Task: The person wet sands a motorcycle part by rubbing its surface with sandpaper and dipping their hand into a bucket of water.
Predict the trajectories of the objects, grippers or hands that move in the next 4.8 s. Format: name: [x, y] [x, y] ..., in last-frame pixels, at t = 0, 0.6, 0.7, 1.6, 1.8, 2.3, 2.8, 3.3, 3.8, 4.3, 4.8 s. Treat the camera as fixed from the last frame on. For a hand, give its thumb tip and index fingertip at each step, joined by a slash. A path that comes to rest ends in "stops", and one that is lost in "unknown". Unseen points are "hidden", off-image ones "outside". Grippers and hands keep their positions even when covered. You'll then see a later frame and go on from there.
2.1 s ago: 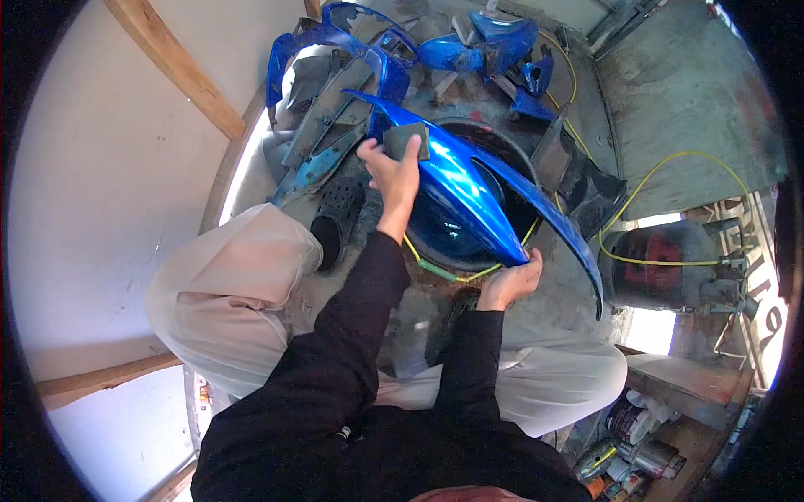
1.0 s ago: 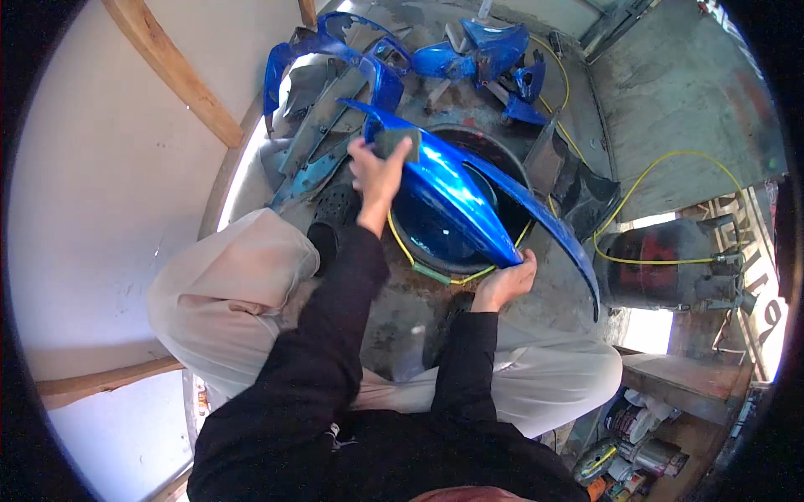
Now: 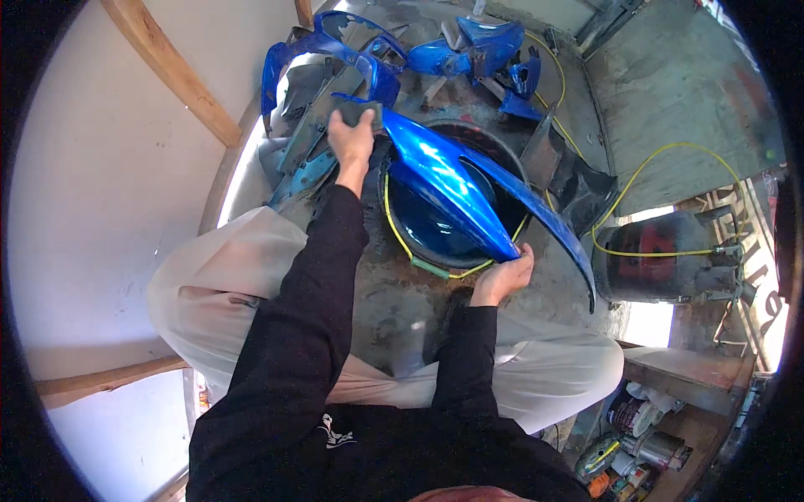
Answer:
dark grey piece of sandpaper: [359, 117] [370, 131] [360, 122] [343, 101] [404, 126] [381, 109] [358, 91] [421, 160] [417, 164] stops
left hand: [367, 108]/[343, 105] [400, 128]/[364, 115] [392, 115]/[354, 106] [360, 103]/[338, 90] [414, 131]/[418, 112] [419, 158]/[427, 147] [349, 97]/[337, 97] [405, 165]/[418, 148] [399, 166]/[416, 152] [406, 173]/[420, 161] [403, 164]/[416, 154]

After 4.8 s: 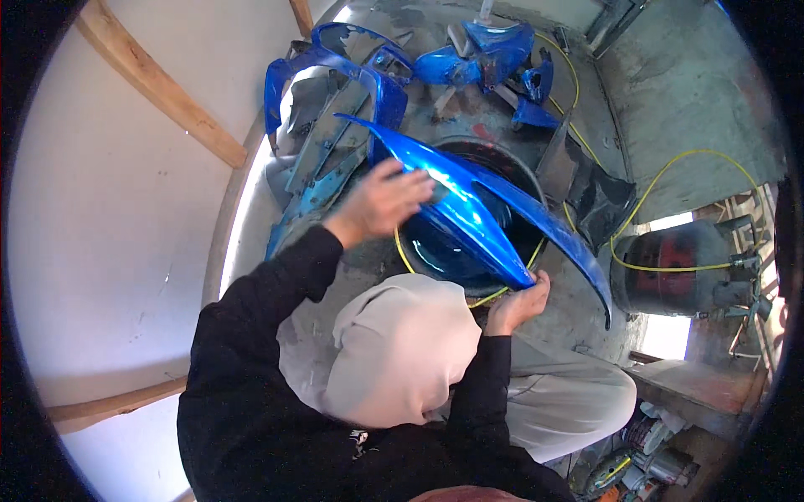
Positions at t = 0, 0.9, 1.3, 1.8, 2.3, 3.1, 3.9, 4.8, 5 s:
dark grey piece of sandpaper: [432, 192] [441, 177] [403, 146] [399, 156] [403, 155] [409, 154] [378, 135] [420, 167] [421, 171]
left hand: [412, 189]/[425, 178] [433, 196]/[444, 180] [396, 162]/[403, 144] [396, 172]/[404, 156] [386, 157]/[391, 140] [405, 165]/[409, 153] [382, 148]/[386, 134] [411, 177]/[418, 164] [408, 176]/[416, 163]
right hand: [543, 278]/[537, 266] [543, 277]/[536, 265] [543, 278]/[536, 265] [544, 277]/[537, 265] [544, 276]/[538, 264] [545, 275]/[538, 262] [545, 276]/[538, 263] [564, 259]/[555, 251] [578, 266]/[547, 264]

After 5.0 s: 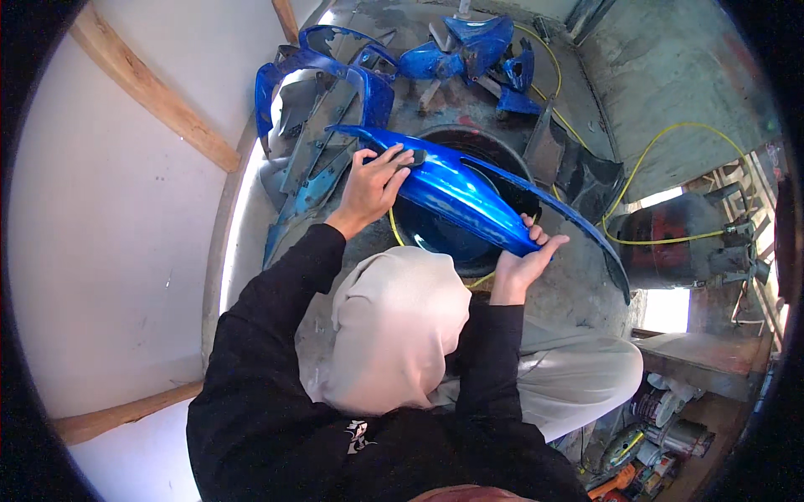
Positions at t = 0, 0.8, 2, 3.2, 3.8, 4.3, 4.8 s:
long forked glossy blue motorcycle fairing: [454, 179] [450, 182] [453, 180] [457, 161] [440, 167] [444, 174] [445, 174]
dark grey piece of sandpaper: [412, 158] [374, 149] [404, 153] [384, 127] [402, 153] [402, 145] [394, 142]
left hand: [400, 164]/[406, 151] [381, 165]/[385, 149] [393, 160]/[400, 143] [378, 143]/[386, 128] [392, 162]/[400, 145] [400, 165]/[406, 148] [391, 159]/[395, 140]
right hand: [571, 240]/[540, 240] [574, 238]/[543, 247] [571, 244]/[541, 251] [574, 240]/[544, 245] [558, 244]/[525, 251] [569, 243]/[537, 251] [552, 224]/[522, 224]

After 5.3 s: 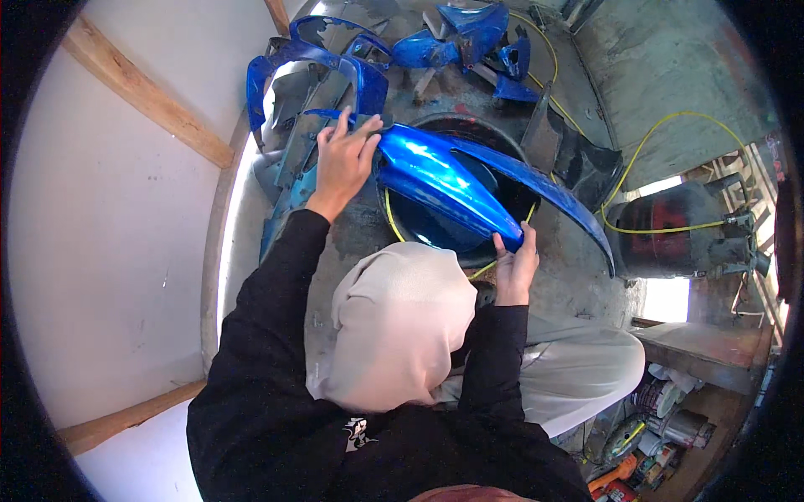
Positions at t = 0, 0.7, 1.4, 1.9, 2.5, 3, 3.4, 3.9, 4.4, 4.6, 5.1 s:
dark grey piece of sandpaper: [376, 125] [392, 144] [421, 161] [376, 129] [396, 145] [379, 133] [402, 135] [422, 153] [398, 150] [373, 132] [362, 124]
left hand: [381, 151]/[389, 132] [383, 155]/[390, 144] [394, 156]/[397, 144] [381, 144]/[382, 129] [380, 147]/[384, 132] [385, 153]/[393, 138] [395, 147]/[400, 134] [403, 155]/[411, 143] [379, 150]/[384, 131] [374, 151]/[381, 134] [365, 139]/[367, 123]
right hand: [527, 218]/[519, 223] [527, 219]/[518, 219] [528, 220]/[518, 216] [532, 211]/[523, 232] [530, 215]/[520, 236] [528, 215]/[520, 236] [527, 217]/[519, 236] [526, 215]/[518, 236] [534, 212]/[530, 218] [528, 215]/[530, 220] [525, 219]/[538, 218]

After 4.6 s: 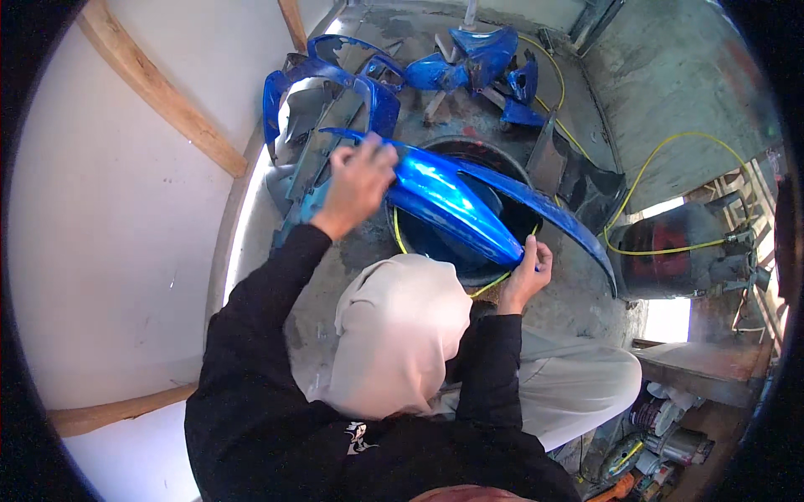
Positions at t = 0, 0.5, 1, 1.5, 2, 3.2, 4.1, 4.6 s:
dark grey piece of sandpaper: [386, 152] [375, 144] [365, 137] [433, 175] [421, 176] [419, 186] [479, 207] [471, 212]
left hand: [386, 171]/[393, 154] [378, 159]/[380, 144] [385, 164]/[387, 153] [416, 182]/[421, 172] [409, 184]/[414, 169] [407, 195]/[416, 179] [452, 211]/[458, 207] [450, 213]/[463, 203]

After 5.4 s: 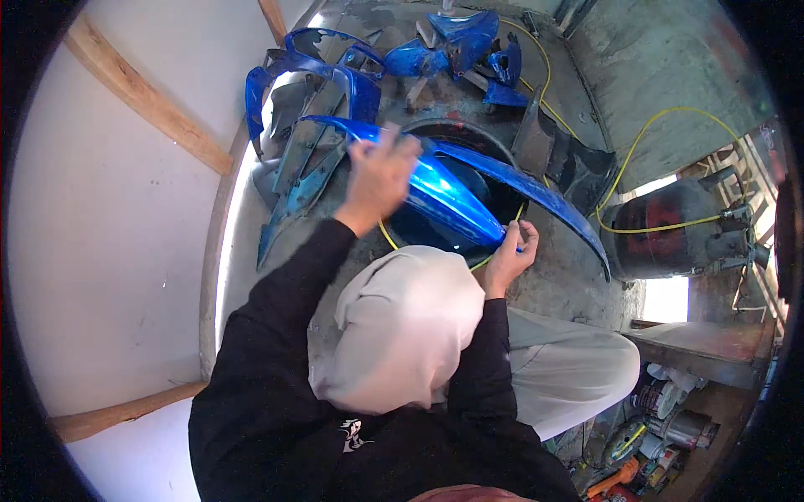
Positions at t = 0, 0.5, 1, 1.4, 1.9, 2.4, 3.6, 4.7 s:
dark grey piece of sandpaper: [410, 146] [445, 174] [481, 205] [415, 159] [452, 181] [441, 177] [438, 186] [360, 161]
left hand: [406, 165]/[410, 159] [267, 98]/[263, 104] [467, 222]/[477, 197] [427, 182]/[431, 164] [455, 201]/[457, 183] [446, 196]/[448, 180] [436, 196]/[440, 181] [356, 158]/[347, 147]
right hand: [516, 220]/[522, 219] [514, 219]/[519, 218] [543, 233]/[517, 215] [549, 237]/[514, 208] [552, 242]/[514, 210] [552, 241]/[515, 211] [518, 220]/[512, 211] [507, 216]/[502, 218]

